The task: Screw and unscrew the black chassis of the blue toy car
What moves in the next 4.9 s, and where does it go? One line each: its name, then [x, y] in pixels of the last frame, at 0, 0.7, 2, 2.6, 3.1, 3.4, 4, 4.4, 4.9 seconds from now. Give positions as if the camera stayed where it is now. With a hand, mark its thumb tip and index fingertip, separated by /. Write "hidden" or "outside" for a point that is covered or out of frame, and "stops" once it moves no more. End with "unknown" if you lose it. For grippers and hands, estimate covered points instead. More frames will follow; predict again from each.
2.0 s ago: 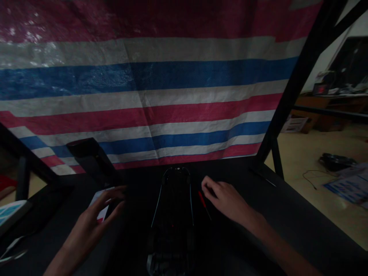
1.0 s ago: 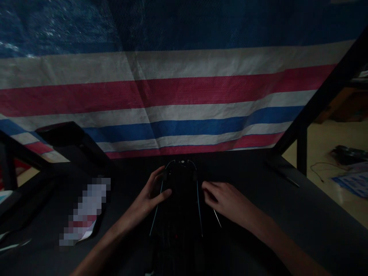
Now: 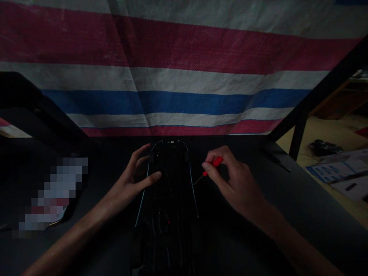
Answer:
red-handled screwdriver: [209, 169] [200, 166] [193, 172] [201, 170] [198, 171] [203, 174] [207, 179] [205, 175] [207, 180]
left hand: [161, 169]/[152, 145] [161, 170]/[152, 144] [160, 169]/[154, 147] [155, 163]/[154, 148] [161, 169]/[157, 152] stops
right hand: [207, 161]/[207, 164] [189, 165]/[188, 167] [187, 175]/[182, 173] [194, 172]/[184, 168] [193, 171]/[186, 170] [198, 177]/[190, 177] [200, 180]/[191, 177] [200, 180]/[192, 180] [204, 184]/[194, 182]

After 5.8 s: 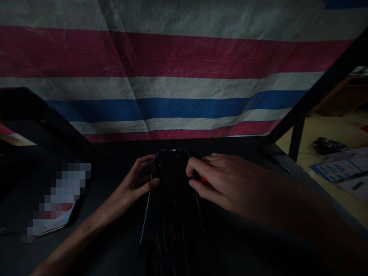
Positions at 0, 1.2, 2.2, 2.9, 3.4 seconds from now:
red-handled screwdriver: [203, 179] [202, 186] [200, 184] [202, 187] [203, 187]
right hand: [196, 184]/[190, 184] [199, 189]/[191, 191] [198, 186]/[188, 187] [199, 190]/[191, 193] [198, 187]/[191, 190]

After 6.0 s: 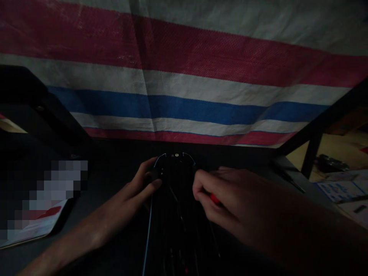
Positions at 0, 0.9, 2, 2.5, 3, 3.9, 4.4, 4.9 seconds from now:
red-handled screwdriver: [213, 199] [214, 189] [220, 201] [217, 197] [220, 199] [212, 188] [213, 198] [218, 199]
left hand: [160, 175]/[159, 158] [159, 175]/[158, 159] [160, 176]/[159, 159] [161, 177]/[161, 161] [160, 177]/[161, 161] [195, 224]/[198, 211] [197, 225]/[197, 214] [197, 226]/[197, 218]
right hand: [206, 199]/[198, 203] [208, 194]/[204, 196] [215, 209]/[202, 207] [208, 202]/[198, 200] [211, 203]/[199, 197] [216, 198]/[205, 190] [211, 203]/[204, 198] [215, 209]/[205, 202]

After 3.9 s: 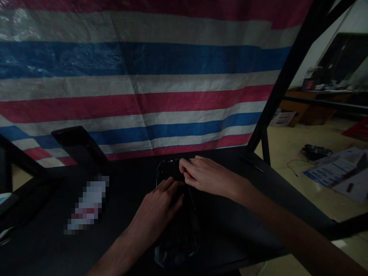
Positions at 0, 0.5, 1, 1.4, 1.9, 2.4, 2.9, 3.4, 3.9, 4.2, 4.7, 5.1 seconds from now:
red-handled screwdriver: [185, 171] [185, 175] [187, 174] [188, 175] [189, 177] [186, 175] [203, 168] [197, 181] [200, 182] [201, 179] [205, 174] [206, 174]
left hand: [181, 194]/[184, 190] [182, 196]/[183, 192] [182, 196]/[183, 194] [183, 195]/[183, 192] [182, 196]/[183, 191] [182, 196]/[185, 192] [182, 195]/[190, 192] [185, 191]/[186, 191] [186, 189]/[186, 192] [184, 186]/[184, 192] [185, 190]/[191, 189] [182, 184]/[187, 187]
right hand: [187, 175]/[183, 173] [184, 177]/[182, 176] [186, 179]/[181, 177] [188, 179]/[181, 175] [187, 179]/[183, 175] [184, 177]/[182, 177] [200, 168]/[197, 169] [195, 183]/[192, 184] [197, 182]/[193, 183] [199, 179]/[194, 180] [202, 176]/[197, 176] [202, 175]/[198, 176]

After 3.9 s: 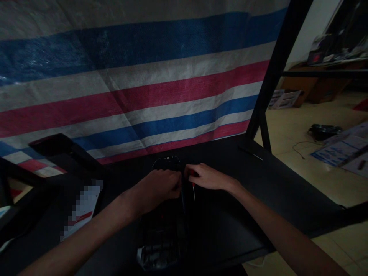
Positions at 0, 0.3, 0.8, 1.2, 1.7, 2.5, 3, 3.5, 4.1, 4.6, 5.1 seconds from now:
red-handled screwdriver: [193, 179] [194, 176] [197, 171] [198, 170] [207, 162] [202, 161] [192, 158] [139, 179] [139, 183] stops
left hand: [177, 188]/[178, 192] [174, 186]/[174, 192] [175, 189]/[182, 188] [173, 183]/[180, 185] [187, 185]/[187, 188] [156, 174]/[156, 163] [156, 182]/[155, 165] [153, 184]/[156, 168] [151, 184]/[158, 172] [150, 186]/[156, 173] [152, 186]/[158, 169]
right hand: [190, 179]/[185, 180] [191, 176]/[187, 177] [194, 172]/[189, 173] [195, 171]/[190, 173] [202, 161]/[199, 162] [198, 158]/[199, 162] [191, 149]/[193, 158] [129, 183]/[136, 188] [128, 186]/[136, 191] [128, 190]/[135, 193] [136, 190]/[132, 193]

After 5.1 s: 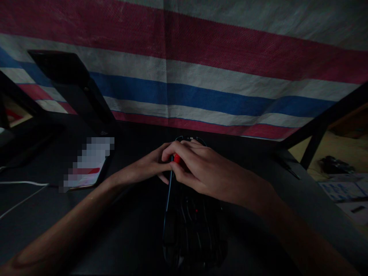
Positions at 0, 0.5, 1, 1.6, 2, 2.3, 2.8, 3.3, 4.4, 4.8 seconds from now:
red-handled screwdriver: [177, 159] [180, 164] stops
left hand: [182, 166]/[186, 147] [181, 166]/[184, 150] [184, 166]/[184, 152] [182, 168]/[183, 155] stops

